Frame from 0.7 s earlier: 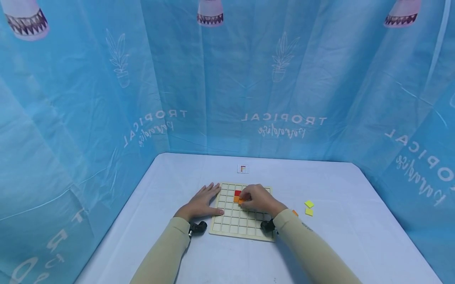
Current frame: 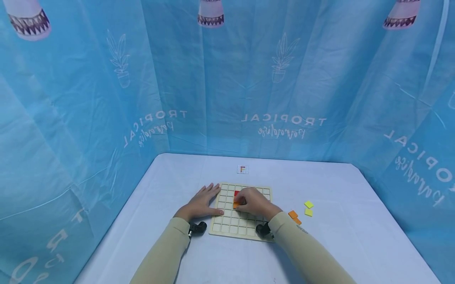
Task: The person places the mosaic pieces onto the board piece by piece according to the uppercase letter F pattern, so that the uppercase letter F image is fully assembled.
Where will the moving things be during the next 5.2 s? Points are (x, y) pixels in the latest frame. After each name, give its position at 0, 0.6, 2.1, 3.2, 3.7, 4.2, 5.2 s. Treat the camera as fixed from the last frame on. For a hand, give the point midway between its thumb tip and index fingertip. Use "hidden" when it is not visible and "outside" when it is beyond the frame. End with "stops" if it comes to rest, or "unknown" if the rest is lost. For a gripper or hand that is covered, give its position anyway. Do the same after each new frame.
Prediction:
orange square tile: (293, 215) (293, 215) (293, 215) (293, 215) (293, 215) (292, 216) (286, 203)
right hand: (230, 205) (230, 205) (231, 205) (265, 199) (281, 200) (286, 213) (278, 201)

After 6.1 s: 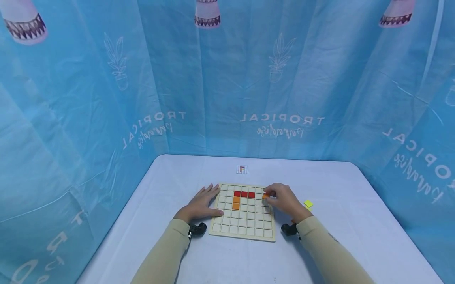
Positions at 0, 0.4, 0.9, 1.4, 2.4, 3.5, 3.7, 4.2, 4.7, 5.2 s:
orange square tile: (265, 197) (256, 197) (244, 204) (236, 213) stops
right hand: (259, 194) (250, 195) (237, 203) (229, 212) (228, 211) (277, 202) (283, 206) (290, 216) stops

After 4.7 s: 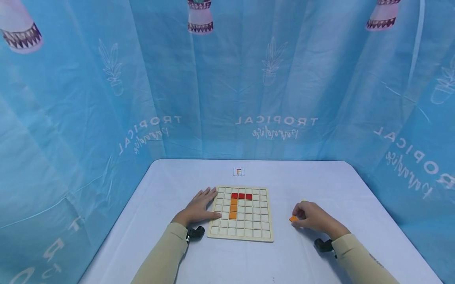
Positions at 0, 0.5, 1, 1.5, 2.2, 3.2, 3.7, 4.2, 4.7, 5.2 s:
orange square tile: (294, 219) (293, 217) (292, 213) (284, 210) (261, 207) (234, 223) stops
right hand: (288, 220) (288, 217) (284, 213) (279, 210) (255, 208) (227, 222) (225, 223) (226, 222) (256, 200) (291, 194)

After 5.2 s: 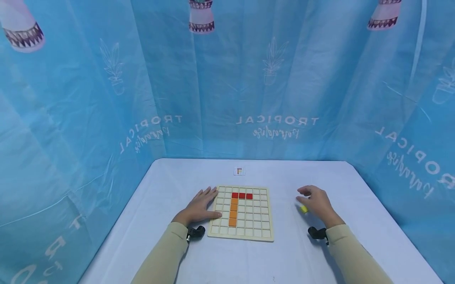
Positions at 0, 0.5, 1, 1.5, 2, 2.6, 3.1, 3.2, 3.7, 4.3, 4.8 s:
yellow square tile: (304, 203) (303, 203) (303, 202) (301, 201) (283, 202) (264, 204) (253, 206) (251, 206) (242, 207) stops
right hand: (291, 194) (297, 200) (296, 202) (293, 200) (276, 201) (256, 203) (245, 206) (243, 206) (235, 207) (233, 207) (249, 200)

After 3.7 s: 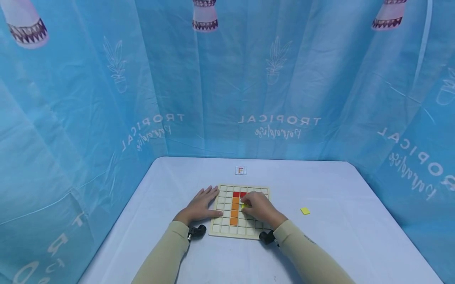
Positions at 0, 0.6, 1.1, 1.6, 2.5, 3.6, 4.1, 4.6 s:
yellow square tile: (305, 211) (305, 211) (305, 211) (305, 210) (305, 208) (301, 206) (289, 202) (264, 201)
right hand: (237, 206) (235, 206) (251, 200) (286, 195) (298, 208) (294, 205) (282, 200) (257, 199)

